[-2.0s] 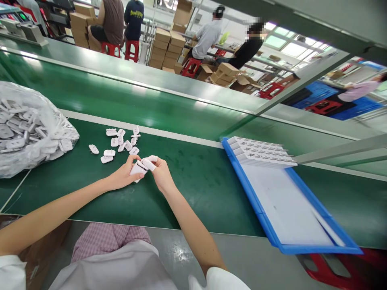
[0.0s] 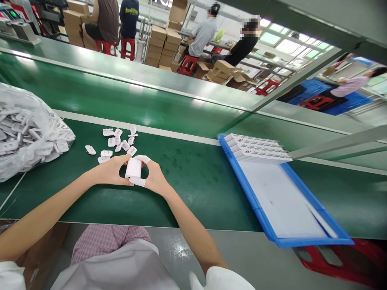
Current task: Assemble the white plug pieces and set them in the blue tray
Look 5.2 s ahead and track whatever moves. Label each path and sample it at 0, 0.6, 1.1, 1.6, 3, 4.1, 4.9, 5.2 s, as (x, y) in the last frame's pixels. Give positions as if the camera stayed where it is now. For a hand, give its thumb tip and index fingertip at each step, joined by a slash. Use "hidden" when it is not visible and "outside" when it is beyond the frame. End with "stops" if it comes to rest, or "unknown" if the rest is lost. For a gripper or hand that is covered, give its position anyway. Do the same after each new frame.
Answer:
white plug housing with cap: (134, 168) (135, 168) (142, 173) (142, 174) (142, 161) (249, 158) hidden hidden
small white plug piece: hidden hidden hidden hidden hidden hidden (128, 151) (132, 159)
left hand: (134, 183)/(133, 167) (134, 177)/(133, 163) (142, 182)/(141, 169) (142, 184)/(138, 175) (137, 169)/(135, 158) (134, 164)/(133, 166) (123, 155)/(123, 157) (128, 164)/(132, 156)
right hand: (131, 178)/(132, 160) (128, 179)/(132, 156) (141, 168)/(138, 163) (143, 170)/(138, 167) (135, 167)/(141, 153) (247, 153)/(250, 154) (131, 156)/(126, 148) (131, 159)/(132, 157)

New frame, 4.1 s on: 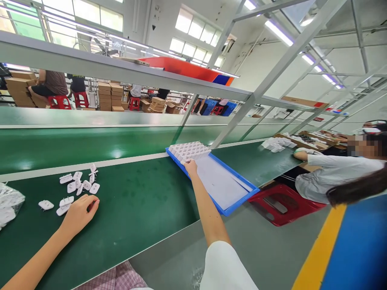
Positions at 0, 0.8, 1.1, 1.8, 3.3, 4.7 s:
small white plug piece: hidden (91, 192) (95, 198) (100, 210) stops
left hand: (98, 201)/(98, 204) (84, 196)/(86, 199) (91, 204)/(94, 195) (103, 213)/(97, 213) (102, 211)/(97, 213) (98, 215)/(96, 215)
right hand: (184, 160)/(186, 159) (95, 195)/(88, 189) (93, 197)/(95, 195) (97, 203)/(103, 208) (95, 202)/(107, 206) (96, 202)/(107, 206)

